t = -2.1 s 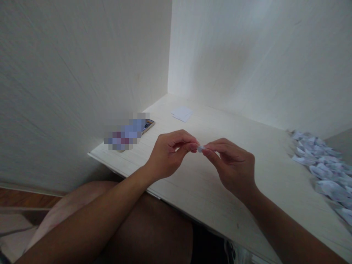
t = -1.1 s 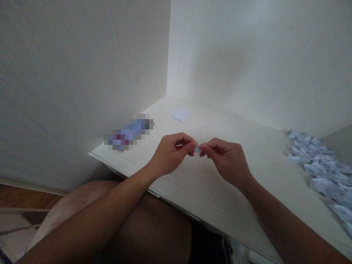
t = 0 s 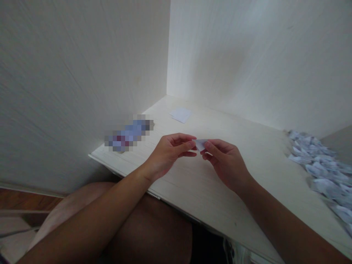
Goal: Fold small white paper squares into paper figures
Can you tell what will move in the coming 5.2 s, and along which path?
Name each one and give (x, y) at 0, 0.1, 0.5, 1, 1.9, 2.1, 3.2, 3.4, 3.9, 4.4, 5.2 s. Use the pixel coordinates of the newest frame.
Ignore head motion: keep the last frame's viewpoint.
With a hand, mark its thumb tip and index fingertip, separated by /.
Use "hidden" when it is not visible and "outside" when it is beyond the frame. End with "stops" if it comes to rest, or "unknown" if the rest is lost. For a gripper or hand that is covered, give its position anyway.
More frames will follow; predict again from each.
small folded white paper figure: (201, 144) (202, 144) (204, 143) (204, 145) (207, 141) (206, 141) (198, 147) (199, 145) (200, 145) (200, 147) (198, 148)
left hand: (197, 142)/(196, 139) (199, 143)/(197, 140) (202, 141)/(200, 140) (204, 143)/(203, 140) (206, 138)/(203, 134) (204, 140)/(204, 135) (198, 145)/(197, 139) (198, 145)/(197, 138) (200, 142)/(196, 138) (201, 146)/(198, 139) (201, 148)/(196, 141)
right hand: (204, 143)/(202, 144) (204, 142)/(202, 143) (204, 141)/(203, 143) (203, 141)/(203, 145) (213, 145)/(207, 139) (211, 146)/(208, 138) (202, 149)/(204, 143) (201, 149)/(204, 143) (201, 150)/(203, 142) (203, 150)/(204, 143) (199, 148)/(200, 142)

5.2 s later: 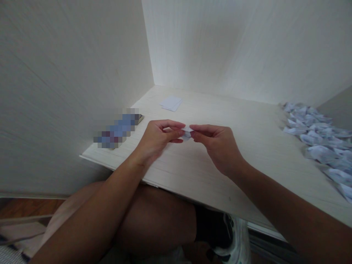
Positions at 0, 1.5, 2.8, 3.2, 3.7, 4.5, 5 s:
small folded white paper figure: (187, 133) (192, 133) (196, 129) (197, 128) (199, 129) (182, 145) (181, 149)
left hand: (189, 132)/(185, 126) (194, 130)/(191, 129) (193, 128)/(194, 129) (194, 130)/(194, 130) (193, 134)/(199, 124) (179, 148)/(179, 150) (178, 151)/(174, 154)
right hand: (187, 132)/(188, 126) (189, 131)/(191, 132) (195, 127)/(195, 128) (196, 131)/(195, 128) (196, 132)/(200, 127) (186, 146)/(188, 149) (179, 149)/(189, 154)

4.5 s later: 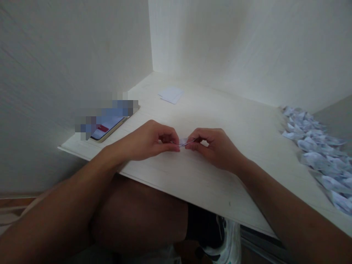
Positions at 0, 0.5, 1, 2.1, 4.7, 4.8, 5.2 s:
small folded white paper figure: (183, 142) (181, 147) (187, 141) (187, 134) (183, 130) (190, 130) (198, 136)
left hand: (179, 146)/(179, 149) (178, 149)/(173, 152) (187, 141)/(177, 148) (183, 137)/(186, 140) unknown
right hand: (187, 144)/(188, 148) (180, 148)/(190, 154) (187, 139)/(198, 146) (189, 138)/(188, 141) (183, 137)/(191, 138) (187, 136)/(191, 137) (200, 140)/(194, 142)

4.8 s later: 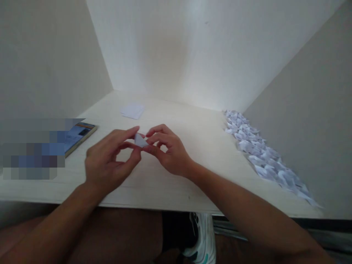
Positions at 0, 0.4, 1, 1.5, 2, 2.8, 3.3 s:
small folded white paper figure: (141, 142) (142, 146) (132, 158) (130, 161) (130, 158) (155, 131) hidden
left hand: (137, 148)/(139, 129) (134, 151)/(139, 146) (129, 160)/(131, 167) (131, 159)/(141, 151) (131, 156)/(131, 144) (140, 145)/(140, 121) (150, 158)/(157, 153)
right hand: (140, 147)/(144, 147) (147, 148)/(139, 152) (139, 162)/(132, 164) (138, 161)/(133, 165) (137, 160)/(132, 162) (159, 134)/(160, 136) (223, 132)/(232, 127)

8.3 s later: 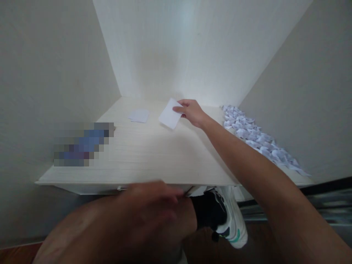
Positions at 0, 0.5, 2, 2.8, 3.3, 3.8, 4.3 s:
white paper square: (171, 114) (174, 128) (164, 127) stops
left hand: (163, 195)/(165, 182) (167, 135)/(174, 125) unknown
right hand: (173, 109)/(170, 107) (175, 122)/(174, 116) (170, 126)/(172, 124) (170, 125)/(169, 121) (169, 127)/(171, 122) (169, 126)/(171, 122) (170, 124)/(171, 121)

